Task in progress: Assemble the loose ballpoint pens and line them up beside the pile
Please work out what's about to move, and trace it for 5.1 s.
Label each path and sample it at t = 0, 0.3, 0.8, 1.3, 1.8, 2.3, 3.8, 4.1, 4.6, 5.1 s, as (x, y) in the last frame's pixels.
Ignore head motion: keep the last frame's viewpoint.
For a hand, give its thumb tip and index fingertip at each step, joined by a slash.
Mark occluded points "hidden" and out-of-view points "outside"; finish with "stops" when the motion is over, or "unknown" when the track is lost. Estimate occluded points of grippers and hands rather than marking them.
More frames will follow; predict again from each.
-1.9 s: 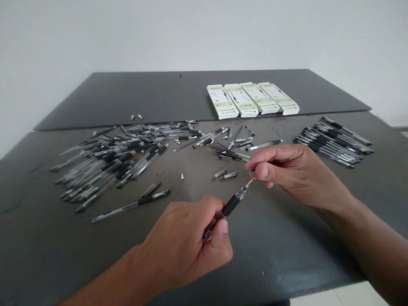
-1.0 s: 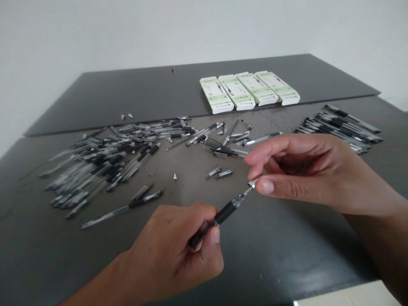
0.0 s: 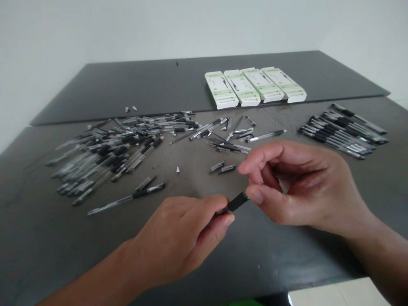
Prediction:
ballpoint pen with black grip: (226, 210) (226, 203) (227, 204) (231, 206) (236, 211) stops
silver cone pen tip: (248, 193) (237, 178) (226, 179) (229, 176) (232, 186) (234, 184) (235, 188) (240, 188) (236, 190) (236, 192)
left hand: (227, 217)/(225, 217) (229, 216)/(229, 219) (229, 214)/(235, 222) (233, 216)/(240, 232) (239, 221)/(244, 239) (238, 219)/(241, 240) (236, 221)/(234, 235) (238, 223)/(238, 241) (239, 223)/(238, 240) (237, 223)/(237, 236)
right hand: (238, 193)/(238, 174) (250, 192)/(216, 169) (235, 179)/(198, 176) (233, 191)/(201, 188) (234, 190)/(211, 193) (236, 192)/(206, 190) (225, 192)/(218, 192) (231, 192)/(221, 193) (232, 199)/(222, 190) (229, 202)/(221, 194)

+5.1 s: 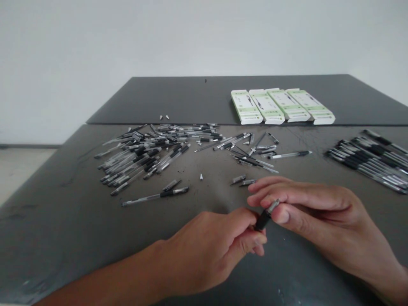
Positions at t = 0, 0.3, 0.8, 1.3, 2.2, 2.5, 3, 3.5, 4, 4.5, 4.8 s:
ballpoint pen with black grip: (261, 224) (265, 232) (255, 230) (250, 222) (251, 222) (252, 224) (238, 205) (210, 189) (204, 175) stops
silver cone pen tip: (273, 207) (280, 220) (258, 214) (252, 207) (257, 207) (259, 209) (242, 186) (218, 165) (209, 152) stops
clear pen cap: hidden (276, 155) (276, 155) (276, 155) (276, 155) (268, 157) (270, 151) (254, 206) (254, 197) stops
left hand: (262, 238)/(261, 251) (265, 244)/(263, 259) (260, 238)/(262, 257) (259, 227)/(257, 254) (256, 228)/(252, 256) (257, 228)/(252, 258) (242, 205)/(240, 232) (242, 204)/(212, 212) (242, 195)/(207, 201) stops
right hand: (265, 215)/(257, 205) (296, 158)/(288, 148) (284, 156)/(278, 154) (271, 157)/(268, 152) (267, 161)/(266, 156) (266, 161)/(261, 156) (269, 159)/(267, 155) (251, 219)/(254, 219) (275, 154)/(272, 153) (271, 154)/(267, 153) (269, 157)/(267, 154)

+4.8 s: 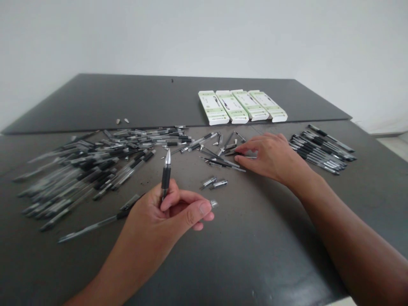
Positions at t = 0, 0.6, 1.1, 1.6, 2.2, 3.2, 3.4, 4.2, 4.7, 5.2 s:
ballpoint pen with black grip: (165, 184) (166, 184) (190, 211) (157, 184) (159, 187) (158, 183) (162, 184) (173, 188) (171, 188) (167, 185)
silver cone pen tip: (168, 157) (169, 158) (203, 183) (156, 155) (158, 156) (156, 157) (162, 159) (179, 161) (176, 161) (168, 160)
clear pen cap: (213, 204) (212, 205) (237, 257) (206, 206) (207, 208) (182, 224) (184, 230) (204, 240) (210, 231) (211, 214)
black pen cap clip: (232, 153) (229, 145) (234, 175) (225, 184) (202, 198) (207, 198) (208, 209) (210, 232) (210, 225) (203, 211)
left hand: (210, 200)/(170, 214) (211, 201)/(171, 213) (240, 250)/(183, 239) (209, 197)/(163, 216) (212, 203)/(167, 218) (216, 210)/(164, 215) (214, 213)/(167, 213) (219, 224)/(171, 228) (217, 215)/(169, 220) (213, 208)/(170, 214)
right hand: (237, 155)/(236, 152) (235, 150)/(234, 152) (233, 176)/(234, 166) (227, 209)/(229, 179) (207, 204)/(214, 191) (225, 207)/(220, 193) (223, 212)/(219, 202) (225, 234)/(222, 220) (225, 229)/(221, 214) (219, 208)/(214, 198)

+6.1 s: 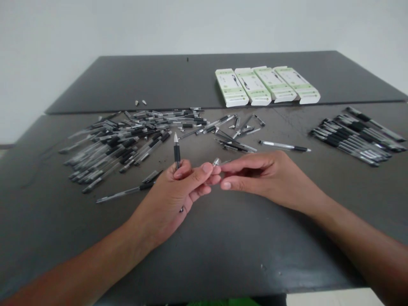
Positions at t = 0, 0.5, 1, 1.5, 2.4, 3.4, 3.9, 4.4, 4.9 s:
ballpoint pen with black grip: (178, 166) (159, 157) (145, 145) (169, 153) (171, 157) (171, 159) (171, 156) (164, 170) (132, 242)
silver cone pen tip: (176, 138) (152, 127) (134, 113) (167, 122) (167, 126) (166, 125) (166, 123) (160, 130) (106, 282)
clear pen cap: (215, 163) (190, 140) (183, 128) (219, 169) (224, 169) (222, 169) (223, 171) (222, 177) (233, 201)
black pen cap clip: (210, 174) (206, 170) (202, 166) (227, 138) (215, 164) (214, 165) (216, 166) (217, 178) (220, 199)
left hand: (214, 165)/(186, 180) (187, 146)/(185, 148) (184, 132)/(174, 141) (218, 167)/(173, 181) (220, 171)/(177, 186) (222, 169)/(179, 187) (227, 176)/(179, 186) (224, 180)/(167, 201) (224, 205)/(154, 244)
right hand: (219, 185)/(216, 169) (213, 182)/(207, 167) (201, 166)/(205, 171) (236, 141)/(232, 142) (228, 163)/(220, 157) (231, 166)/(224, 162) (233, 169)/(226, 173) (234, 191)/(221, 173) (237, 221)/(239, 201)

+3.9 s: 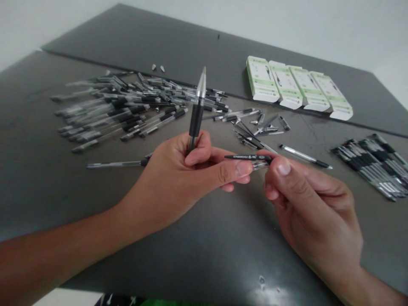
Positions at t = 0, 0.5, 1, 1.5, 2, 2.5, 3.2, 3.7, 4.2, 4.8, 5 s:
ballpoint pen with black grip: (194, 132) (187, 146) hidden hidden hidden (172, 155) (204, 159) (200, 154) (196, 149) (201, 153) (199, 148)
silver cone pen tip: (202, 83) (196, 90) hidden hidden hidden hidden (206, 105) (199, 100) (193, 93) (199, 95) (200, 80)
clear pen cap: (258, 166) (265, 172) (287, 209) (289, 228) (299, 238) (282, 212) (270, 187) (263, 192) (251, 170) (257, 180) (263, 185)
black pen cap clip: (248, 157) (259, 172) (275, 203) (283, 232) hidden (281, 215) (278, 185) (272, 189) (256, 174) (265, 185) (272, 190)
left hand: (257, 173)/(196, 171) (261, 177)/(184, 187) (268, 211)/(168, 247) unknown
right hand: (272, 166)/(258, 169) (265, 193)/(282, 166) (290, 239)/(305, 213) (297, 263)/(300, 238) unknown

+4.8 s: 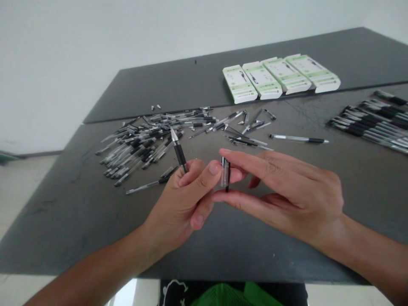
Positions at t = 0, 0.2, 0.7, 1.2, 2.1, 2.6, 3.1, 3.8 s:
ballpoint pen with black grip: (184, 166) (182, 164) (177, 161) (176, 162) (180, 164) (187, 170) (210, 193) (227, 193)
silver cone pen tip: (173, 135) (170, 129) (166, 126) (166, 128) (172, 129) (186, 140) (226, 152) (245, 170)
clear pen cap: (224, 173) (227, 176) (228, 176) (228, 172) (231, 181) (238, 200) (266, 134) (265, 142)
black pen cap clip: (228, 175) (231, 177) (233, 178) (230, 171) hidden hidden (262, 143) (264, 138)
left hand: (234, 161)/(192, 188) (241, 164)/(187, 187) (236, 169)/(181, 188) (241, 185)/(178, 189) (242, 201)/(182, 192) (245, 235)/(182, 195) (211, 165)/(214, 211) (220, 190)/(218, 231)
right hand: (221, 189)/(214, 165) (224, 192)/(216, 167) (224, 200)/(221, 161) (232, 187)/(216, 167) (236, 200)/(220, 172) (235, 223)/(221, 196) (271, 125)/(261, 138) (264, 142)/(255, 134)

